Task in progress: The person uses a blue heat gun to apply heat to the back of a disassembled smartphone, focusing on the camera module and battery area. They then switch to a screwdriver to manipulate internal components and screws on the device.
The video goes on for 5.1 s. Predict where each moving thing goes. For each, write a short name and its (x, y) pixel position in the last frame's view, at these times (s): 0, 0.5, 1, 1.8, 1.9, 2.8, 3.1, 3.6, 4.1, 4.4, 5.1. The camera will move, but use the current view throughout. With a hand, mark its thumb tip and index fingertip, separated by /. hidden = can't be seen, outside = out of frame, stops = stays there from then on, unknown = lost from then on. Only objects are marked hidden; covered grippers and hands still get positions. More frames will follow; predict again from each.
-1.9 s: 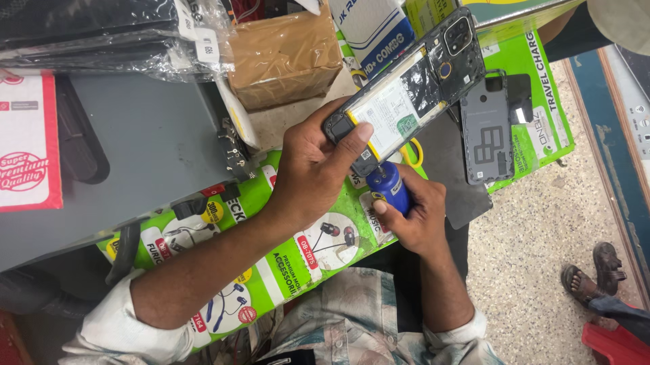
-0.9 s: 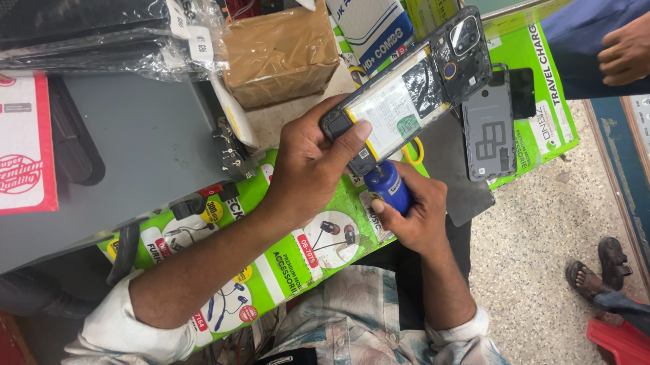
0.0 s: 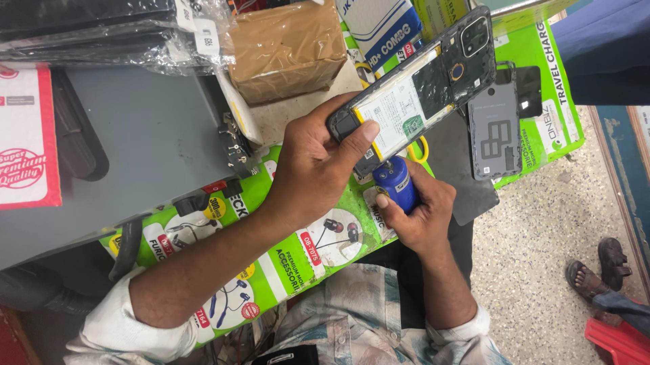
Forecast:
smartphone with exposed battery: (412, 91) (415, 92) (400, 84) (408, 88) (408, 88) (419, 98) (420, 98) (415, 101) (408, 97) (409, 102) (411, 105)
blue handheld electric tool: (397, 186) (393, 188) (387, 187) (396, 182) (396, 181) (403, 181) (406, 182) (405, 182) (406, 184) (397, 188) (410, 182)
left hand: (374, 128)/(384, 106) (370, 128)/(384, 112) (363, 116)/(374, 101) (369, 122)/(379, 105) (369, 122)/(380, 107) (374, 129)/(384, 109) (372, 129)/(384, 112) (371, 128)/(376, 112) (366, 124)/(374, 111) (367, 127)/(373, 110) (369, 131)/(376, 112)
right hand: (377, 195)/(389, 158) (376, 198)/(382, 165) (370, 201)/(378, 165) (379, 193)/(386, 159) (380, 192)/(387, 161) (381, 184)/(393, 149) (384, 185)/(395, 149) (384, 186)/(397, 149) (390, 192)/(397, 161) (374, 192)/(389, 157) (389, 184)/(400, 151)

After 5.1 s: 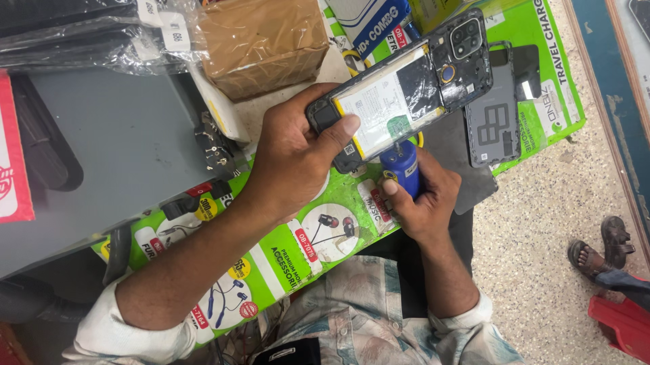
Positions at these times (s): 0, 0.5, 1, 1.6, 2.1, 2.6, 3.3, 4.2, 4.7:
smartphone with exposed battery: (400, 90) (397, 82) (389, 79) (393, 84) (394, 86) stops
left hand: (356, 120)/(364, 99) (353, 111)/(362, 92) (344, 105)/(357, 89) (344, 107)/(357, 91) (343, 109)/(359, 92) (347, 113)/(359, 93) stops
right hand: (381, 174)/(392, 138) (375, 185)/(387, 147) (378, 176)/(382, 145) (372, 182)/(378, 146) (371, 178)/(376, 144) (369, 181)/(375, 145) (368, 180)/(376, 145) (386, 174)/(390, 150) (379, 176)/(387, 144)

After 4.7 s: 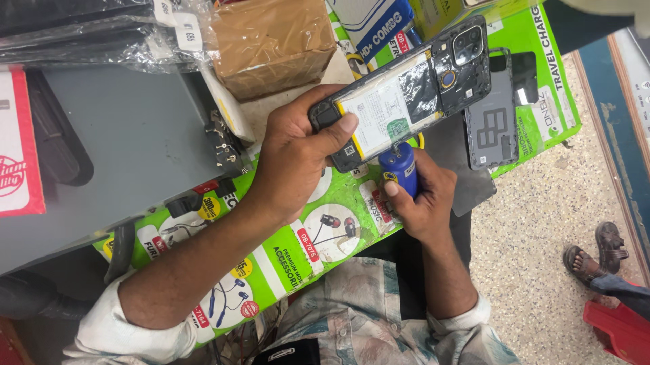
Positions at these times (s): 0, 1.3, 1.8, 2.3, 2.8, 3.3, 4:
blue handheld electric tool: (401, 172) (418, 173) (445, 170) (492, 161) (395, 178) (393, 176) (409, 166)
right hand: (383, 177)/(390, 147) (413, 170)/(406, 142) (458, 169)/(444, 142) (545, 154)/(498, 129) (371, 186)/(382, 150) (373, 183)/(379, 148) (395, 162)/(398, 134)

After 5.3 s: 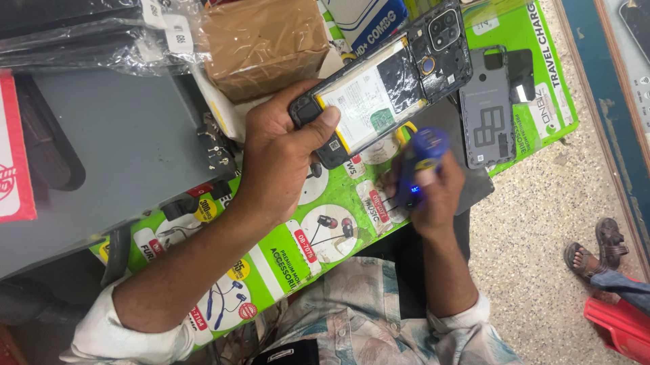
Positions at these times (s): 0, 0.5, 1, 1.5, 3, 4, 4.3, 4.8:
smartphone with exposed battery: (381, 84) (389, 83) (363, 133) (366, 191) (380, 197) stops
blue handheld electric tool: (420, 167) (388, 177) (451, 182) (436, 161) (363, 133) (372, 137) (381, 144) (381, 148)
yellow-handled scissors: (405, 132) (405, 132) (405, 132) (405, 132) (427, 141) hidden hidden (425, 167)
left hand: (338, 110)/(349, 92) (343, 113)/(356, 91) (341, 125)/(346, 112) (395, 181)/(389, 127) (404, 143)/(381, 108) (374, 150)/(371, 107) (382, 159)/(382, 117) (399, 162)/(378, 120)
right hand: (418, 161)/(405, 141) (367, 183)/(370, 149) (455, 196)/(440, 155) (446, 180)/(456, 117) (434, 138)/(441, 121) (423, 123)/(423, 102) (421, 126)/(421, 105) (408, 144)/(414, 120)

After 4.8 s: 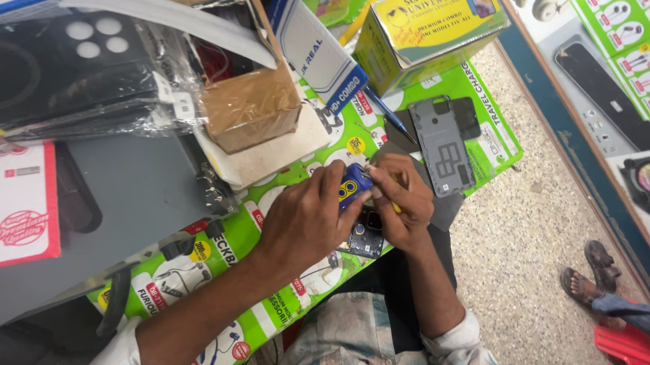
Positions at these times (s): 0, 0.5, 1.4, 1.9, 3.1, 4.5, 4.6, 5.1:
blue handheld electric tool: (346, 189) (343, 187) (379, 210) (356, 214) (362, 200) (355, 208) (355, 216) (349, 240)
yellow-handled scissors: (391, 203) (388, 201) (420, 165) (436, 147) stops
left hand: (363, 199)/(341, 166) (366, 197)/(338, 166) (397, 218)/(381, 170) (367, 224)/(367, 181) (365, 220)/(361, 175) (369, 210)/(365, 185) (366, 209)/(369, 197) (371, 215)/(387, 231)
right hand: (370, 183)/(368, 164) (373, 193)/(377, 169) (395, 222)/(400, 185) (381, 205)/(375, 189) (383, 194)/(384, 182) (382, 199)/(390, 183) (381, 201)/(390, 185) (413, 193)/(420, 191)

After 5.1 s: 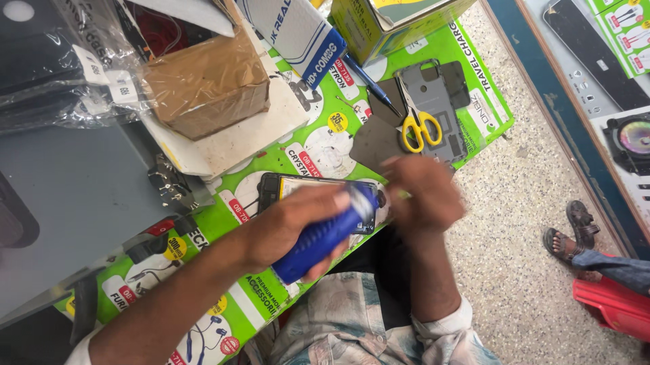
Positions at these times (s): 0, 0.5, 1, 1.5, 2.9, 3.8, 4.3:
smartphone with exposed battery: (317, 199) (317, 199) (317, 201) (317, 203) (320, 97) (311, 121) (315, 127)
blue handheld electric tool: (324, 233) (317, 221) (330, 187) (447, 158) (343, 216) (332, 222) (324, 218)
left hand: (345, 205)/(364, 219) (335, 200)/(350, 185) (344, 201)/(326, 153) (296, 232)/(302, 175) (287, 137)/(307, 132) (268, 137)/(292, 155) (263, 144)/(289, 171)
right hand: (389, 176)/(397, 173) (469, 142)/(460, 139) (324, 231)/(339, 155) (472, 164)/(426, 147) (348, 229)/(327, 214) (324, 241)/(317, 205) (311, 238)/(304, 193)

